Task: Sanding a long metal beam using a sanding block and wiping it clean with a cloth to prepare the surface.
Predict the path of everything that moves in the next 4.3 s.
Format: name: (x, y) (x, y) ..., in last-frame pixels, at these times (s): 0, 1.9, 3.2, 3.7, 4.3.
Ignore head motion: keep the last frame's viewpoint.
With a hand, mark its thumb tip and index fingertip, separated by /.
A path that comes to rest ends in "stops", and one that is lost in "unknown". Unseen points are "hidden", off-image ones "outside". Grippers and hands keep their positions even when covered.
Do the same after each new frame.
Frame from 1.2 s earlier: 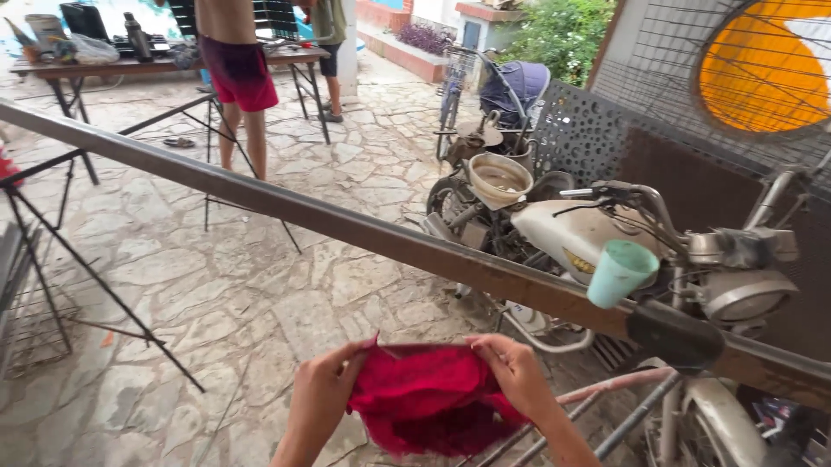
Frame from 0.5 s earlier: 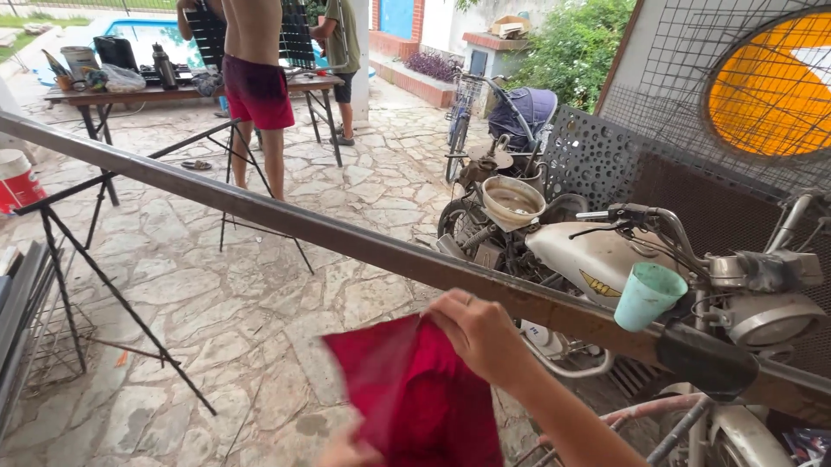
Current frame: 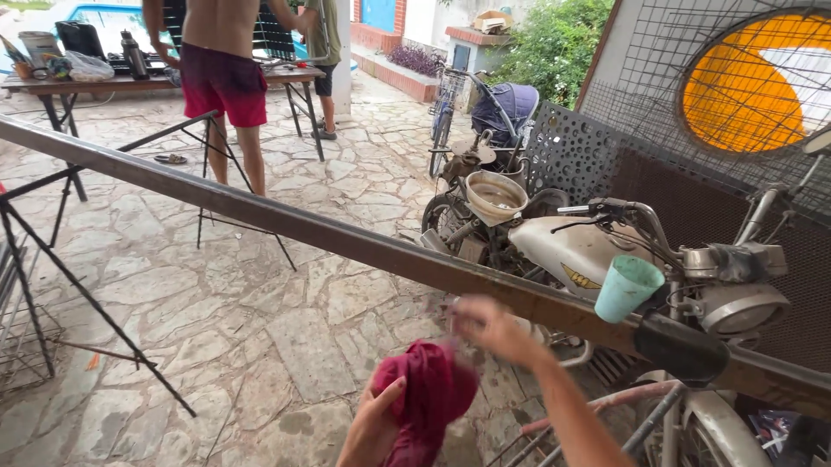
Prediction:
red cloth: (423, 393) (460, 355) (511, 263) (514, 259) (515, 251)
black sanding pad: (680, 348) (680, 348) (723, 216) (648, 240) (639, 255)
left hand: (404, 382)/(409, 362) (460, 359)/(451, 361) (518, 276)/(504, 276) (522, 274)/(510, 272) (547, 269)/(513, 258)
right hand: (456, 325)/(443, 312) (655, 404)/(656, 369) (764, 212)/(759, 215) (670, 218)/(682, 229) (645, 246)/(659, 256)

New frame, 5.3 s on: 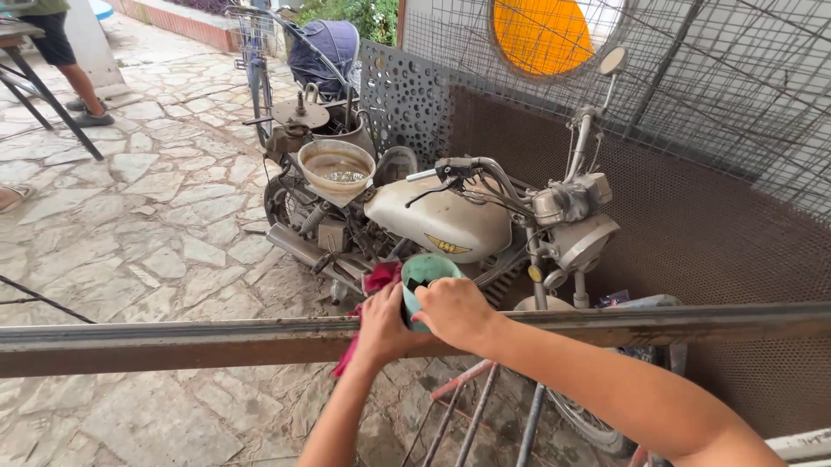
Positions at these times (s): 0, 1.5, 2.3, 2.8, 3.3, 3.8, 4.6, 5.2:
red cloth: (377, 283) (358, 355) stops
black sanding pad: (418, 284) (518, 206) (600, 324) (678, 314) (678, 312) (691, 315) (535, 315) (575, 318)
left hand: (439, 343)/(409, 286) (449, 331)/(412, 305) (446, 327)/(408, 315) (443, 327)/(406, 311) (443, 329)/(411, 317) (443, 325)/(406, 313) (445, 326)/(410, 312) (444, 326)/(413, 313)
right hand: (418, 318)/(431, 306) (546, 195)/(549, 181) (594, 307)/(615, 295) (667, 296)/(703, 295) (664, 297)/(702, 299) (682, 302)/(729, 311) (501, 301)/(534, 287) (552, 310)/(587, 294)

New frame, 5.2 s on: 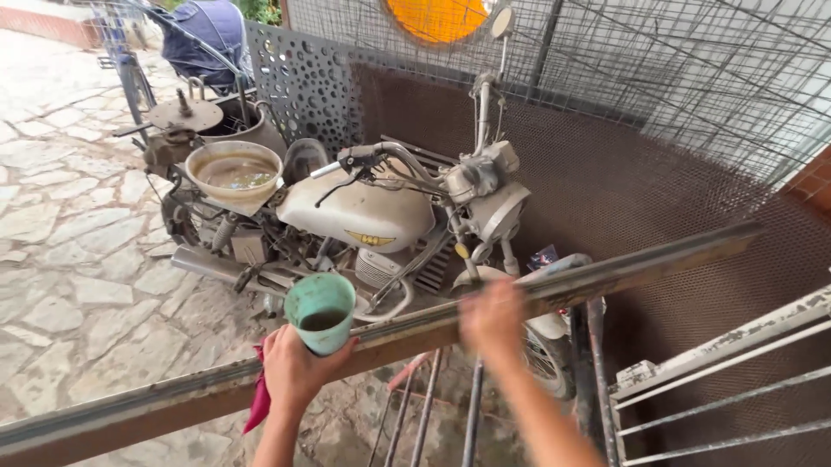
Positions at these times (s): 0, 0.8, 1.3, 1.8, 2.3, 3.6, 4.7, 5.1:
black sanding pad: (483, 306) (425, 333) (506, 304) (492, 314) (476, 303) (563, 289) (585, 289) (409, 343)
right hand: (464, 299)/(496, 275) (397, 336)/(421, 297) (475, 299)/(489, 279) (449, 349)/(483, 290) (424, 332)/(456, 284) (513, 296)/(535, 265) (548, 313)/(565, 266) (367, 407)/(383, 319)

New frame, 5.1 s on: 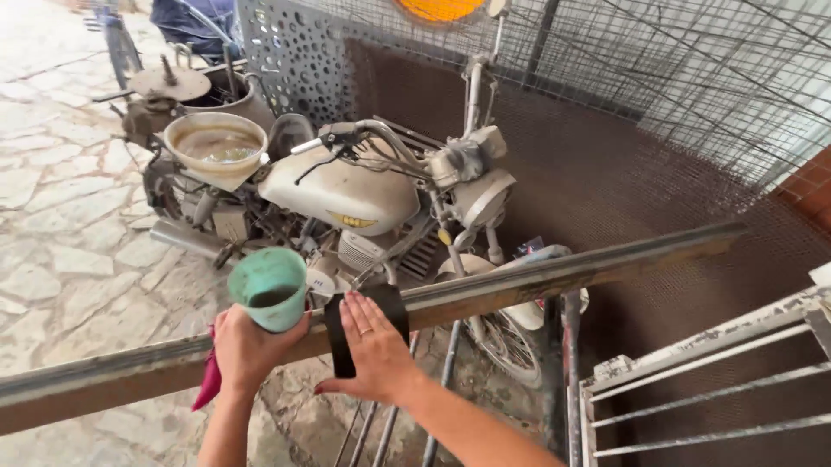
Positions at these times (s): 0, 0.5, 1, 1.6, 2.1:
red cloth: (209, 377) (234, 317) (126, 420) stops
mint green plastic cup: (270, 289) (188, 308) stops
black sanding pad: (366, 327) (349, 331) (322, 331) (416, 311) (418, 296)
left hand: (308, 316)/(273, 325) (230, 339)/(202, 333) (228, 337)/(189, 324) stops
right hand: (316, 390)/(341, 301) (284, 386)/(331, 305) (261, 388)/(298, 308) (364, 343)/(406, 283) (351, 315)/(399, 269)

